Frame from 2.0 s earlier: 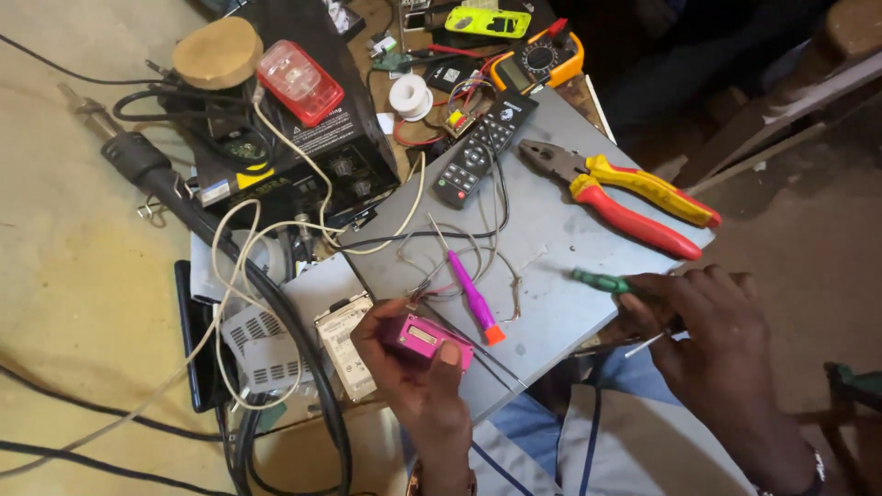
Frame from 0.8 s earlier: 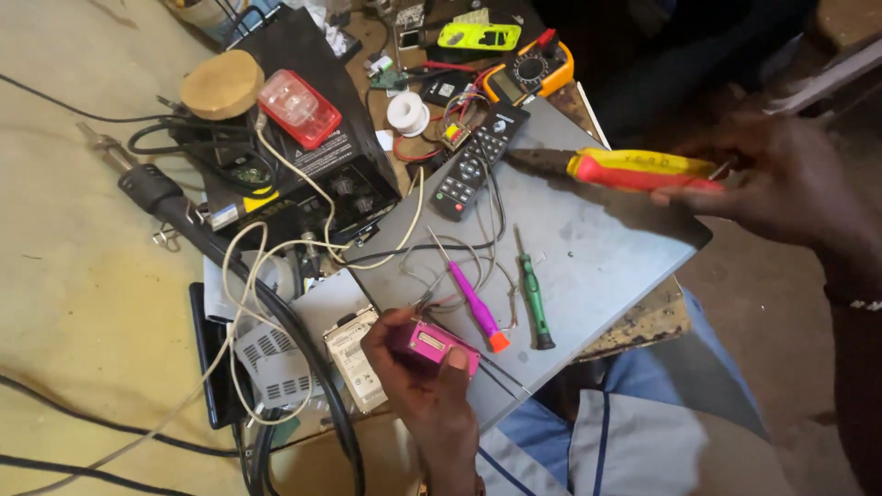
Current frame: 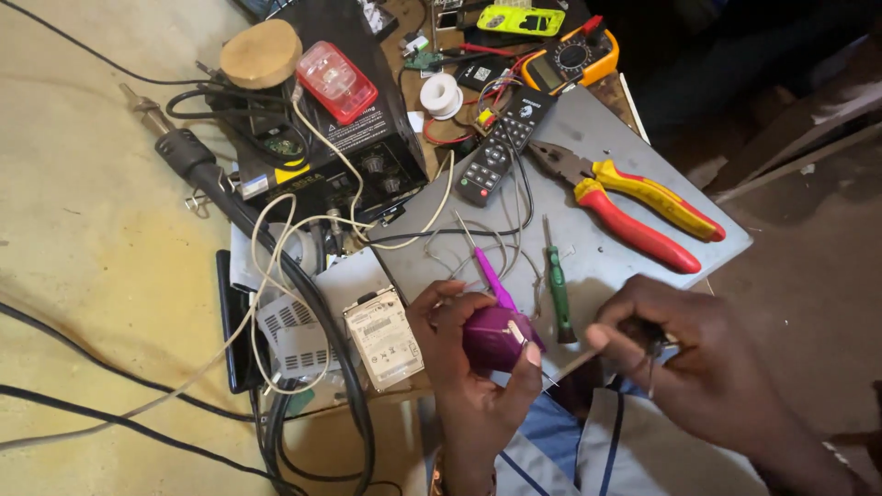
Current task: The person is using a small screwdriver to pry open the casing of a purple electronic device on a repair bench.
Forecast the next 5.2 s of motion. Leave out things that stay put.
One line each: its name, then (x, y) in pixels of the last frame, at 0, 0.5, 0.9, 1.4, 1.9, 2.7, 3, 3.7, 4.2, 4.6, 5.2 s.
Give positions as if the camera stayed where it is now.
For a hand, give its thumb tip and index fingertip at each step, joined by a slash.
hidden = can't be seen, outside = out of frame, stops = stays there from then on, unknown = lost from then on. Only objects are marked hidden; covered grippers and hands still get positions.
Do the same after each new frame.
black-handled screwdriver: (606, 347) (596, 368) (591, 360) (594, 359) (579, 337) (581, 343) (575, 340) (576, 344) (574, 341) (580, 334) (582, 333)
left hand: (534, 347)/(498, 305) (543, 347)/(511, 311) (543, 356)/(508, 311) (554, 357)/(508, 311) (533, 354)/(497, 314) stops
right hand: (586, 338)/(594, 347) (544, 339)/(557, 362) (535, 344)/(543, 352) (528, 356)/(550, 362) (582, 345)/(573, 338) (585, 373)/(566, 324) (592, 331)/(564, 312) (592, 342)/(571, 317) (586, 344)/(591, 324) (582, 345)/(591, 318) (581, 337)/(588, 297)

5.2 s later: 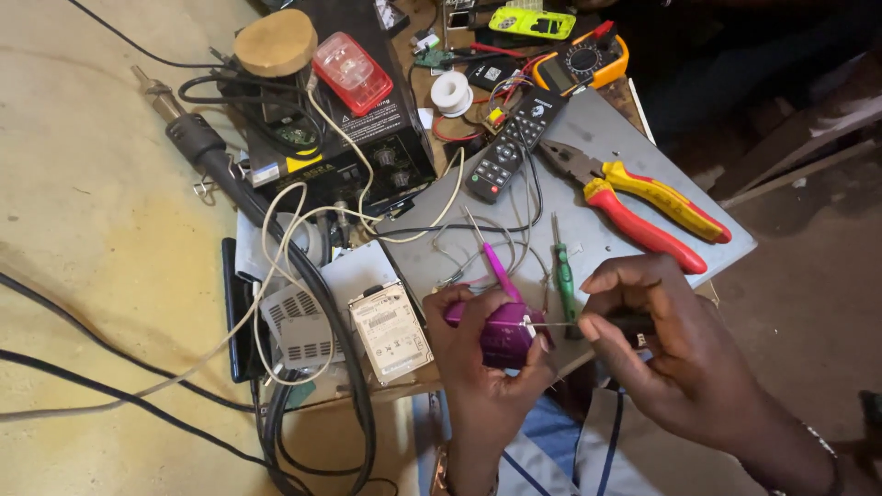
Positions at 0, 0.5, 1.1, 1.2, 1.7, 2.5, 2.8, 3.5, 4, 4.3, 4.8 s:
black-handled screwdriver: (590, 324) (588, 322) (580, 333) (580, 334) (573, 338) (580, 342) (582, 339) (567, 341) (571, 337) (570, 340) (581, 338)
left hand: (536, 349)/(513, 303) (543, 333)/(505, 298) (531, 331)/(508, 303) (525, 329)/(500, 303) (526, 332)/(504, 306) (530, 337)/(510, 309) (529, 334)/(511, 311) (531, 331)/(512, 307) (526, 331)/(508, 308) (534, 329)/(509, 308) (531, 345)/(511, 308)
right hand: (589, 327)/(596, 289) (574, 334)/(566, 321) (574, 345)/(558, 327) (574, 347)/(559, 328) (583, 355)/(556, 336) (581, 361)/(555, 338) (583, 355)/(549, 332) (590, 363)/(570, 339) (584, 352)/(597, 351) (595, 353)/(581, 347) (595, 360)/(580, 333)

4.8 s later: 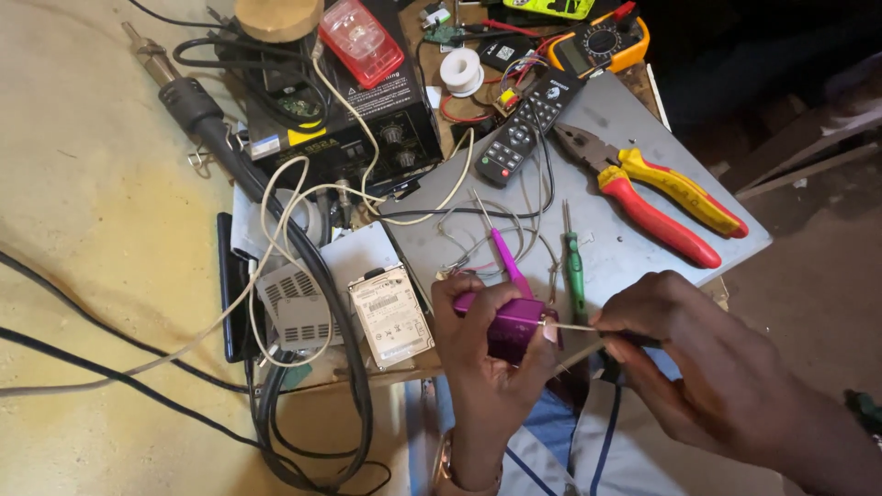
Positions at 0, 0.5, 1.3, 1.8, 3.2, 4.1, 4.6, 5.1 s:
black-handled screwdriver: (598, 329) (598, 326) (600, 331) (603, 329) (593, 326) (591, 333) (577, 329) (600, 325)
right hand: (611, 353)/(597, 325) (605, 338)/(598, 317) (598, 350)/(601, 329) (599, 368)/(612, 307) (605, 330)/(623, 348) (602, 347)/(586, 345) (638, 336)/(587, 329) (621, 335)/(597, 310)

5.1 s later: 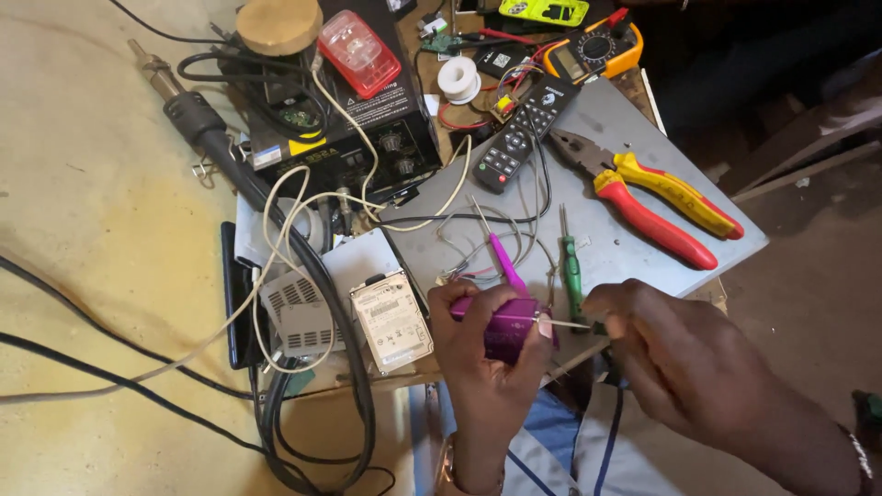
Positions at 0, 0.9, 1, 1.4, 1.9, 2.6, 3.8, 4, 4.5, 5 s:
purple electronic device: (507, 327) (496, 328) (496, 329) (495, 328) (494, 328) (477, 333) stops
black-handled screwdriver: (595, 327) (583, 319) (587, 323) (607, 342) (582, 312) (597, 356) (587, 391) (583, 388) (596, 355) (584, 348)
left hand: (542, 323)/(520, 295) (527, 321)/(511, 301) (527, 324)/(512, 300) (525, 331)/(505, 298) (533, 323)/(508, 298) (485, 339)/(456, 301) (485, 324)/(463, 306) stops
right hand: (615, 336)/(592, 312) (607, 333)/(577, 301) (666, 304)/(622, 246) (532, 329)/(525, 307) (529, 325)/(531, 321) (540, 365)/(538, 359) (529, 377)/(518, 359) (535, 374)/(517, 364) (537, 354)/(532, 342) (528, 352)/(531, 351)

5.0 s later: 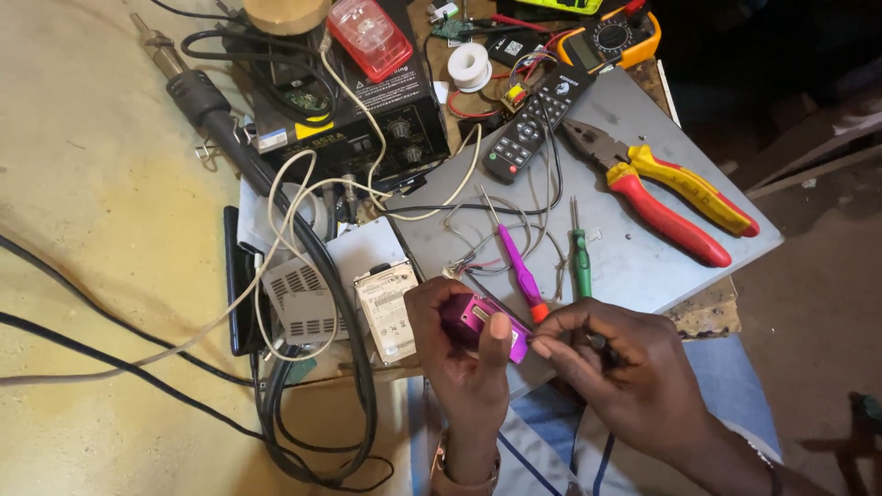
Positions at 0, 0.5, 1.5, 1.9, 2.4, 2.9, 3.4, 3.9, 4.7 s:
black-handled screwdriver: (595, 342) (584, 359) (573, 344) (574, 345) (567, 359) (560, 369) (581, 361) (578, 363) (582, 356)
left hand: (498, 315)/(470, 299) (511, 316)/(472, 301) (497, 310)/(466, 295) (490, 307)/(461, 293) (483, 340)/(455, 283) (506, 347)/(427, 267) (502, 351)/(444, 286) (504, 354)/(454, 292) (521, 350)/(465, 292)
right hand: (537, 344)/(540, 344) (541, 345)/(548, 337) (550, 348)/(541, 350) (547, 345)/(533, 333) (505, 366)/(512, 315) (508, 363)/(512, 322) (589, 393)/(587, 361) (582, 385)/(571, 352) (593, 383)/(568, 342)

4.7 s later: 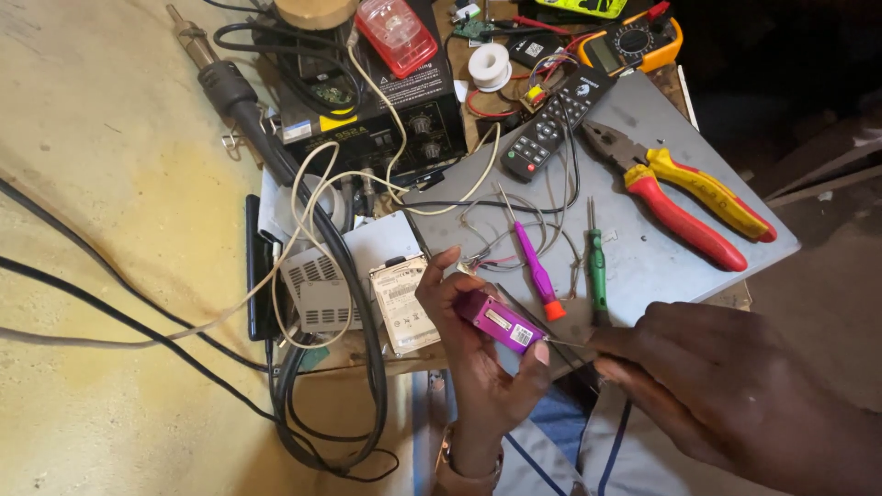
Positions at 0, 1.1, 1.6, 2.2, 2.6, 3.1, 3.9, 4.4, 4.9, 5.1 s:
black-handled screwdriver: (599, 349) (591, 350) (605, 345) (600, 344) (599, 343) (595, 336) (606, 332) (608, 330) stops
left hand: (540, 339)/(486, 282) (538, 339)/(486, 284) (540, 342)/(488, 287) (545, 334)/(477, 272) (546, 342)/(476, 285) (554, 346)/(482, 283) (561, 350)/(495, 287) (559, 344)/(488, 283) stops
right hand: (610, 376)/(586, 334) (617, 374)/(583, 338) (615, 360)/(657, 361) (651, 375)/(612, 356) (604, 359)/(620, 347) (634, 341)/(606, 325) (593, 326)/(596, 366) (592, 369)/(605, 338) (603, 347)/(581, 320) (617, 331)/(649, 350)

